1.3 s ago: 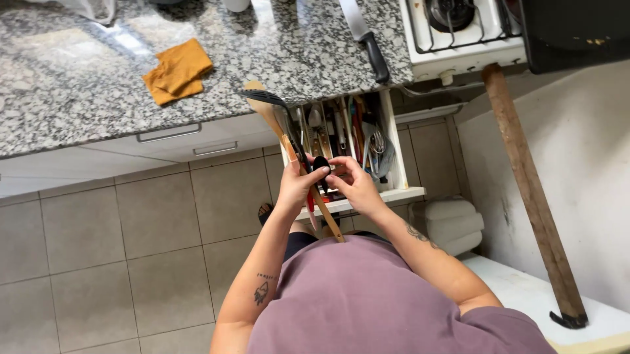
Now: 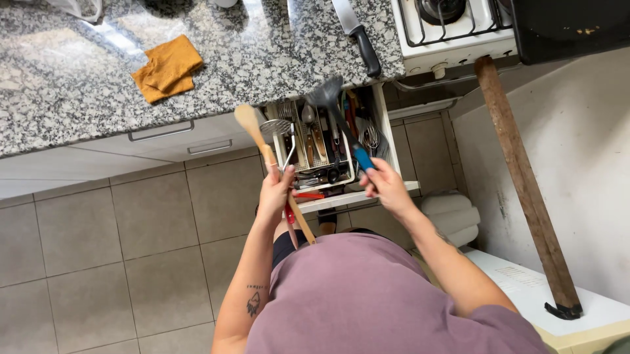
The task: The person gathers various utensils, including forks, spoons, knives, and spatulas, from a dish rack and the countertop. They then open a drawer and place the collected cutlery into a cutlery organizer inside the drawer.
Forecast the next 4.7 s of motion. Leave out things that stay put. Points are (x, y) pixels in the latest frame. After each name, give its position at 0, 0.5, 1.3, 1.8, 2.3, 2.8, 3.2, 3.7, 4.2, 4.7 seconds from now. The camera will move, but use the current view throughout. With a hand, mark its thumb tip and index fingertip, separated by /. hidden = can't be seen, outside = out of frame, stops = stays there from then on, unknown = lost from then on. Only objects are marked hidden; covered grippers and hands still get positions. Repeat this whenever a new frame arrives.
black spatula with blue handle: (346, 128) (359, 115) hidden hidden hidden hidden hidden hidden hidden hidden
long wooden spoon: (276, 174) (255, 182) (369, 135) (360, 120) (359, 132) (360, 119) stops
potato masher with red handle: (286, 169) (273, 172) (290, 163) (283, 165) (294, 171) (322, 163) (333, 153) (356, 114) (354, 123) (352, 127)
pink basting brush: (283, 202) (263, 200) (282, 189) (275, 191) (274, 197) (305, 188) (308, 191) (270, 214) (259, 215) (266, 211)
left hand: (293, 166)/(293, 174) (266, 170)/(272, 167) (291, 161)/(288, 153) (284, 170)/(279, 152) (289, 173)/(291, 158) (325, 167)/(328, 153) (322, 166)/(320, 159) (274, 183)/(270, 175) (257, 189)/(248, 176) (261, 182)/(260, 178)
right hand: (368, 169)/(363, 160) (363, 134)/(366, 127) (393, 192)/(391, 174) (364, 155)/(365, 131) (363, 152)/(361, 133) (337, 175)/(343, 159) (341, 181)/(339, 189) (359, 129)/(354, 136) (355, 138)/(356, 128) (358, 147)/(355, 130)

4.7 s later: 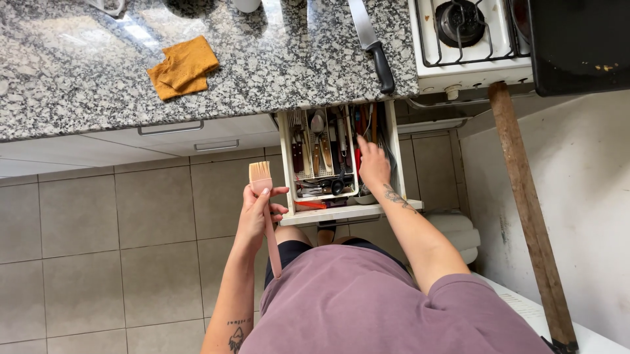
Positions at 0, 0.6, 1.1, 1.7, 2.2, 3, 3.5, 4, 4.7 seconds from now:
pink basting brush: (268, 218) (272, 201) (260, 222) (264, 224) (263, 227) (313, 170) (364, 128) (361, 131) hidden
white cutlery drawer: (342, 162) (342, 162) (342, 162) (342, 162) (342, 162) (342, 162) (342, 162) (339, 159) (319, 124)
left hand: (265, 189)/(265, 185) (265, 169)/(266, 167) (254, 191)/(257, 190) (262, 193)/(265, 192) (260, 195)/(263, 193) (301, 169)/(287, 157) (304, 232)/(311, 233) (294, 219)/(297, 216) (194, 215)/(201, 205)
right hand: (364, 160)/(363, 142) (340, 161)/(337, 158) (365, 126)/(366, 128) (375, 163)/(370, 162) (353, 171)/(370, 157) (335, 199)/(331, 190) (372, 143)/(378, 139) (370, 215)/(373, 220) (304, 128)/(302, 126)

